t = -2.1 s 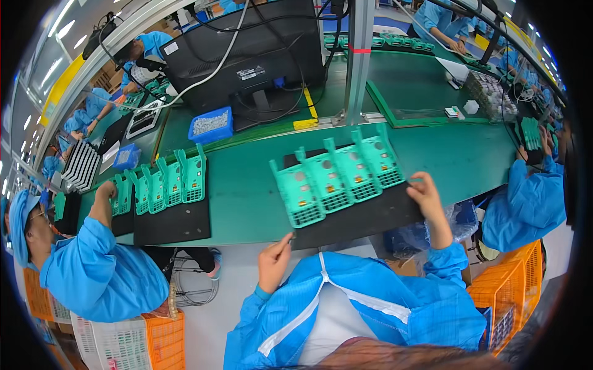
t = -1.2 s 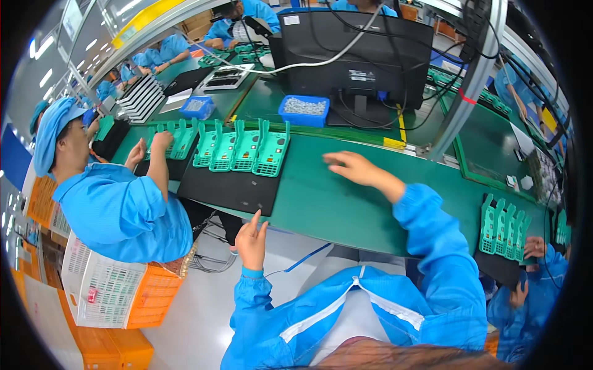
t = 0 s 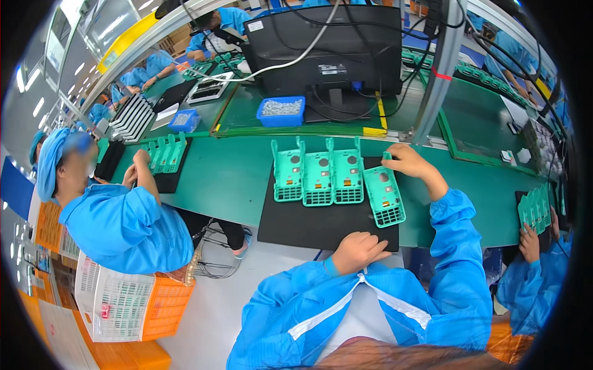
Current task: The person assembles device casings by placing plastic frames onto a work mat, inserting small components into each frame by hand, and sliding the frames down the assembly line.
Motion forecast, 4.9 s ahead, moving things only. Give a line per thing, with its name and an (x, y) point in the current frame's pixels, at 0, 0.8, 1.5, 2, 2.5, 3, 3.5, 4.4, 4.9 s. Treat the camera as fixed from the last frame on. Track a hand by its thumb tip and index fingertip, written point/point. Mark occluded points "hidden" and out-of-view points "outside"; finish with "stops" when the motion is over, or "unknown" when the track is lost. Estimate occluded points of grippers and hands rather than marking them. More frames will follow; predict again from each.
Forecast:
green plastic casing frame: (383, 194) (377, 175) (364, 168) stops
handful of small clear components: hidden hidden (340, 198) (347, 199) (351, 197) (347, 201) (342, 211) stops
left hand: (385, 255)/(384, 244) (307, 190)/(301, 183) (327, 184)/(348, 180) (336, 184)/(356, 180) (350, 184)/(357, 184) (350, 201)/(357, 188) (341, 198)/(351, 195) stops
right hand: (383, 164)/(387, 161) (383, 157)/(380, 140) (359, 180)/(355, 174) (358, 189)/(354, 185) (364, 182)/(363, 178) (372, 165)/(373, 163) (378, 169)/(375, 164) stops

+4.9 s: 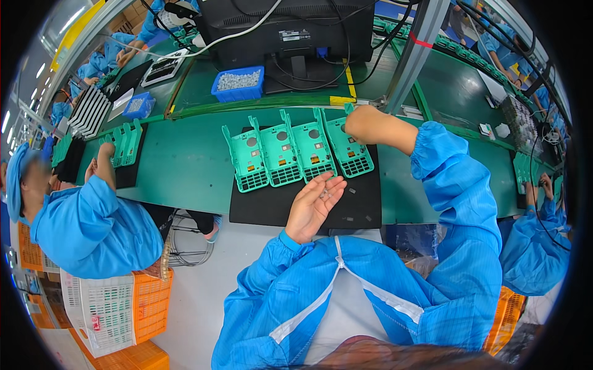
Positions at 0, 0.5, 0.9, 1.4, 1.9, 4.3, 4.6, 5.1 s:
handful of small clear components: (324, 194) (324, 196) (317, 192) (316, 191) (313, 197) (288, 200) (286, 205) (281, 201)
left hand: (321, 182)/(331, 174) (318, 182)/(330, 178) (306, 178)/(327, 170) (304, 179)/(322, 172) (310, 179)/(321, 178) (282, 187)/(287, 182) (280, 187)/(289, 180) (268, 193)/(287, 179)
right hand: (360, 139)/(360, 134) (360, 139)/(358, 136) (339, 160)/(338, 154) (328, 184)/(324, 179) (327, 181)/(327, 175) (296, 187)/(295, 181) (295, 187)/(292, 179) (285, 152)/(285, 146)

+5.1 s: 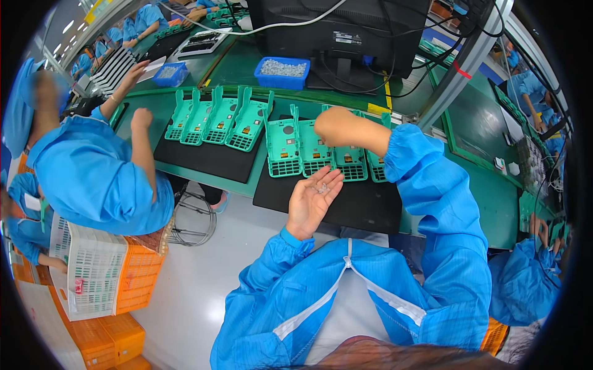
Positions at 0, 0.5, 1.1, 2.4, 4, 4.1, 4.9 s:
handful of small clear components: (321, 188) (318, 188) (317, 187) (304, 187) hidden hidden hidden
left hand: (311, 177)/(329, 168) (308, 179)/(325, 168) (301, 176)/(325, 165) (286, 175)/(309, 163) unknown
right hand: (329, 143)/(330, 137) (328, 142)/(326, 138) (326, 144)/(323, 141) (319, 143)/(319, 141) (286, 146)/(287, 140) (287, 146)/(287, 140) (342, 137)/(336, 131)

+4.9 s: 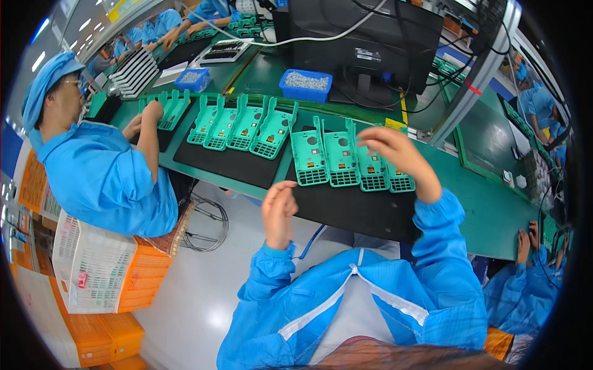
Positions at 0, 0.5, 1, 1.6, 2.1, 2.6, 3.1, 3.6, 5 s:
black work mat: (352, 188) (366, 185) (444, 214) (540, 241) (540, 241) (540, 241) (540, 241) (540, 241) hidden
black work mat: (233, 148) (233, 148) (233, 148) (233, 148) (247, 149) (316, 176) (347, 180) stops
green plastic casing frame: (309, 156) (317, 155) (409, 186) (517, 223) (517, 223) (517, 223) hidden hidden hidden
green plastic casing frame: (341, 158) (356, 156) (437, 188) (541, 222) (541, 222) (541, 222) hidden hidden hidden
green plastic casing frame: (372, 165) (380, 160) (455, 190) (545, 224) (545, 224) (545, 224) hidden hidden hidden
green plastic casing frame: (398, 169) (424, 161) (477, 189) (551, 226) (551, 226) (551, 226) hidden hidden hidden
green plastic casing frame: (202, 124) (202, 124) (202, 124) (202, 124) (214, 123) (276, 151) (304, 155) stops
green plastic casing frame: (221, 128) (221, 128) (221, 128) (221, 128) (234, 128) (307, 157) (336, 162) stops
green plastic casing frame: (246, 128) (246, 128) (246, 128) (246, 128) (260, 128) (340, 156) (369, 157) stops
green plastic casing frame: (273, 133) (273, 133) (273, 133) (273, 133) (289, 136) (371, 162) (397, 168) (392, 160) (392, 160)
left hand: (287, 189)/(294, 184) (290, 193)/(293, 184) (340, 214)/(347, 205) (285, 203)/(283, 190) (283, 201)/(275, 186) (380, 233)/(385, 221) (413, 219)/(415, 214) (385, 162)/(404, 164) (401, 174)/(406, 173)
right hand: (368, 144)/(363, 139) (428, 190)/(429, 179) (485, 228)/(488, 216) (419, 160)/(412, 147) (312, 128)/(310, 111) (395, 152)/(383, 132) (422, 153)/(422, 131) (421, 144)/(419, 130) (417, 175)/(417, 167)

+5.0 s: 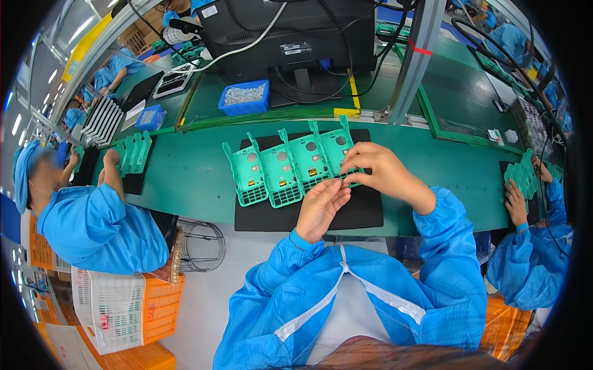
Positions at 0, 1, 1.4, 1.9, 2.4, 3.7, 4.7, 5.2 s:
handful of small clear components: (332, 200) (329, 210) (327, 209) (328, 202) (320, 201) (314, 207) stops
left hand: (334, 183)/(342, 180) (329, 195)/(338, 186) (325, 193)/(335, 185) (323, 191)/(335, 183) (306, 189)/(329, 181) (308, 192)/(321, 189) (305, 193)/(315, 187) (303, 193)/(316, 185)
right hand: (350, 183)/(348, 174) (349, 156)/(346, 148) (346, 153)/(343, 147) (346, 148)/(342, 145) (334, 175)/(330, 170) (321, 171)/(323, 166) (318, 159)/(316, 156) (314, 156)/(312, 155)

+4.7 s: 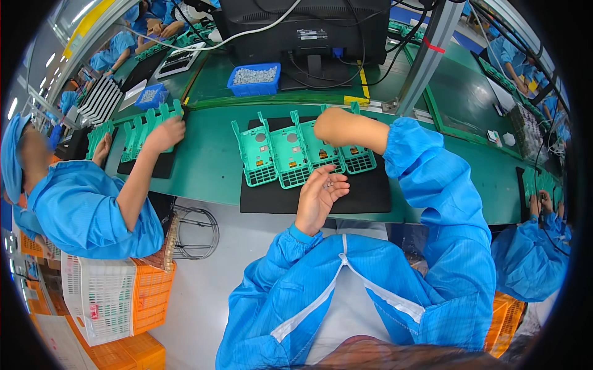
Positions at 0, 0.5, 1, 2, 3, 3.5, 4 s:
handful of small clear components: (328, 186) (328, 186) (320, 187) (307, 193) (300, 194) (299, 193) hidden
left hand: (323, 173)/(334, 167) (322, 172)/(334, 165) (305, 174)/(325, 165) (302, 176)/(309, 173) (289, 180)/(302, 176) (289, 180)/(301, 176) unknown
right hand: (334, 140)/(332, 138) (330, 137)/(327, 136) (327, 179)/(319, 178) (316, 175)/(314, 169) (298, 148)/(296, 147) stops

